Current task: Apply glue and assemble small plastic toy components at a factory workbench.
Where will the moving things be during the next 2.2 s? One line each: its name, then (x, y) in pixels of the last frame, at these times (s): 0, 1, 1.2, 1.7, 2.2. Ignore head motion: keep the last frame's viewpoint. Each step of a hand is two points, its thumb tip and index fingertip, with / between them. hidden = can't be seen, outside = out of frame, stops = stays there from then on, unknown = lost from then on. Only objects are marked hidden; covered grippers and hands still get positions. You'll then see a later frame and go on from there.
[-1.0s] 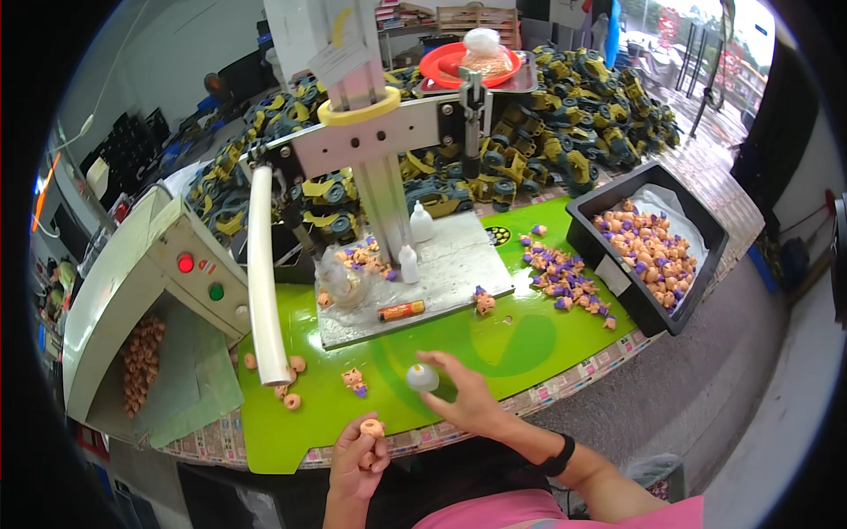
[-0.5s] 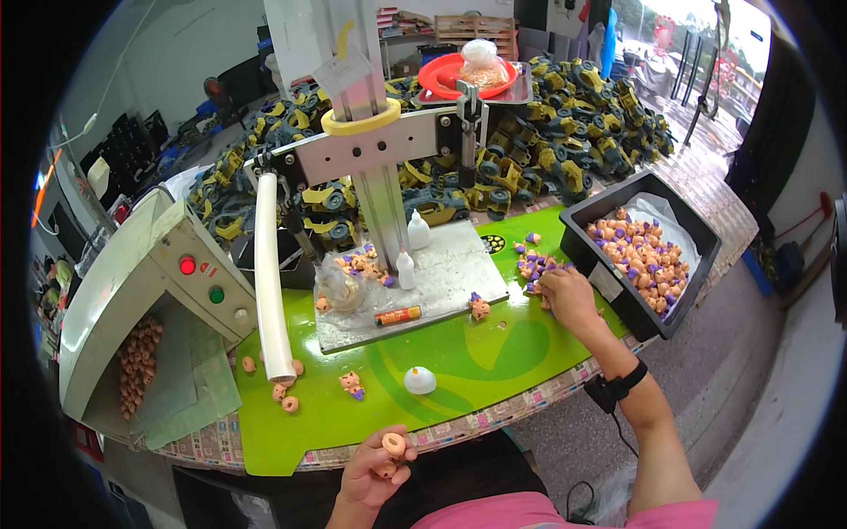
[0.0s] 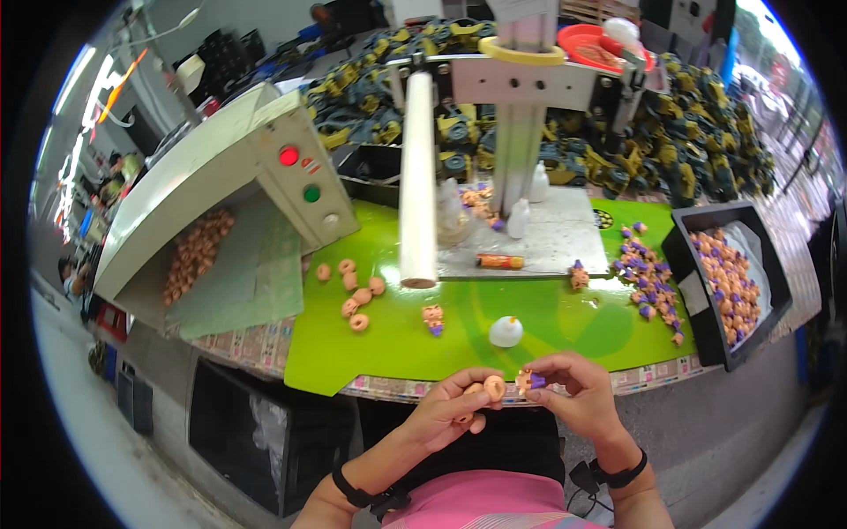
peach plastic doll heads: (492, 389) (480, 398) (443, 386) (366, 364) (415, 244)
purple and peach doll body: (529, 382) (504, 389) (449, 371) (350, 356) (402, 237)
white press lever: (418, 183) (418, 183) (417, 151) (427, 38) (427, 38)
small assembled doll: hidden hidden hidden (440, 222) (476, 288)
left hand: (481, 393)/(496, 375) (479, 402)/(492, 390) (438, 388)/(447, 375) (360, 372)/(369, 356) (415, 245)/(417, 247)
right hand: (530, 393)/(528, 372) (513, 380)/(503, 364) (393, 204)/(362, 171) (468, 196)/(465, 188) (478, 287)/(461, 282)

